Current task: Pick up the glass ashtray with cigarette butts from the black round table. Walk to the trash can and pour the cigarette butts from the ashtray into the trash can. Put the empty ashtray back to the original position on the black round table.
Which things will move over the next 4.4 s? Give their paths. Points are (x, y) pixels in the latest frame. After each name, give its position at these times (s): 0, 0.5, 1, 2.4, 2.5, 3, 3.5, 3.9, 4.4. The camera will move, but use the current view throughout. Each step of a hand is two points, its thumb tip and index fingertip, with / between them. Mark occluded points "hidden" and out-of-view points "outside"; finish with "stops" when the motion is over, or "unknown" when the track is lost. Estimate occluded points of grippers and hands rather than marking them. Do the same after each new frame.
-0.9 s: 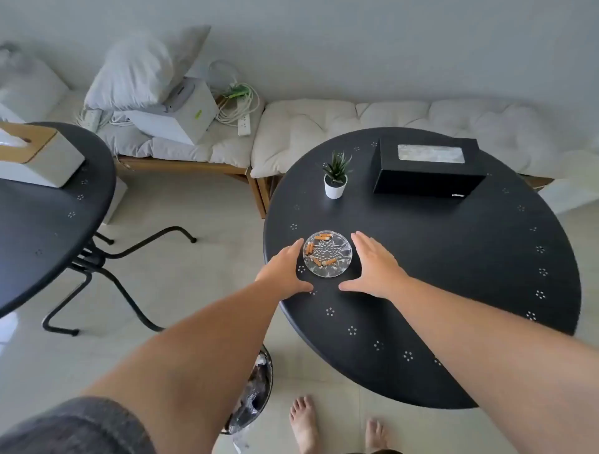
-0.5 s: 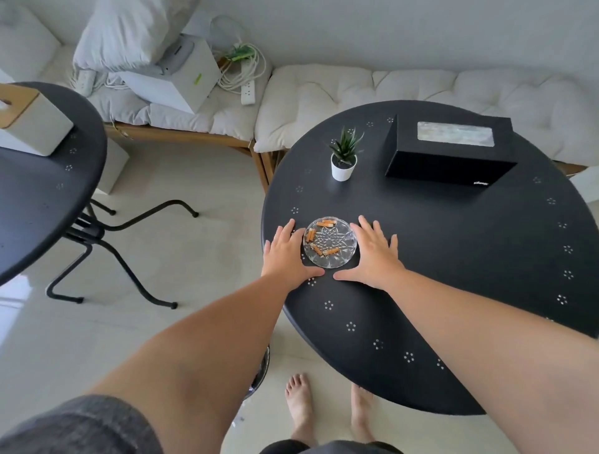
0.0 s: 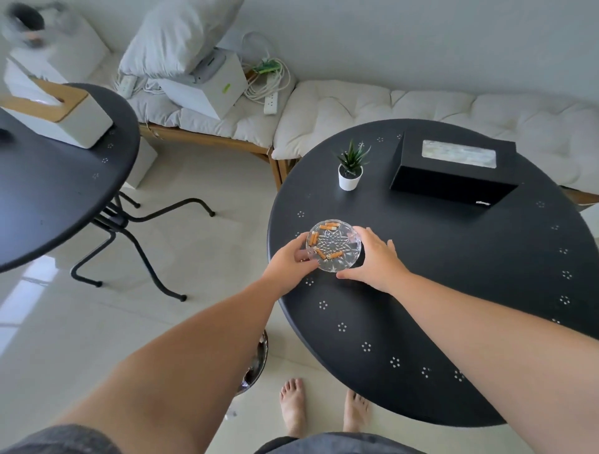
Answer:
round glass ashtray: (333, 245) (275, 268) (176, 365) (218, 361) (220, 365) (199, 372) (139, 322) (180, 277) (371, 251)
orange cigarette butts: (325, 242) (264, 266) (165, 368) (203, 358) (206, 359) hidden hidden hidden hidden
left hand: (322, 260)/(320, 235) (249, 283)/(243, 263) (150, 393)/(145, 370) (206, 370)/(210, 373) (208, 376)/(212, 377) (182, 387)/(181, 374) (110, 340)/(106, 323) (143, 289)/(138, 269) (346, 251)/(343, 228)
right hand: (334, 274)/(348, 231) (304, 246)/(291, 239) (198, 340)/(188, 327) (232, 344)/(231, 346) (231, 347)/(233, 348) (215, 356)/(210, 355) (165, 305)/(163, 296) (216, 267)/(211, 254) (410, 255)/(402, 243)

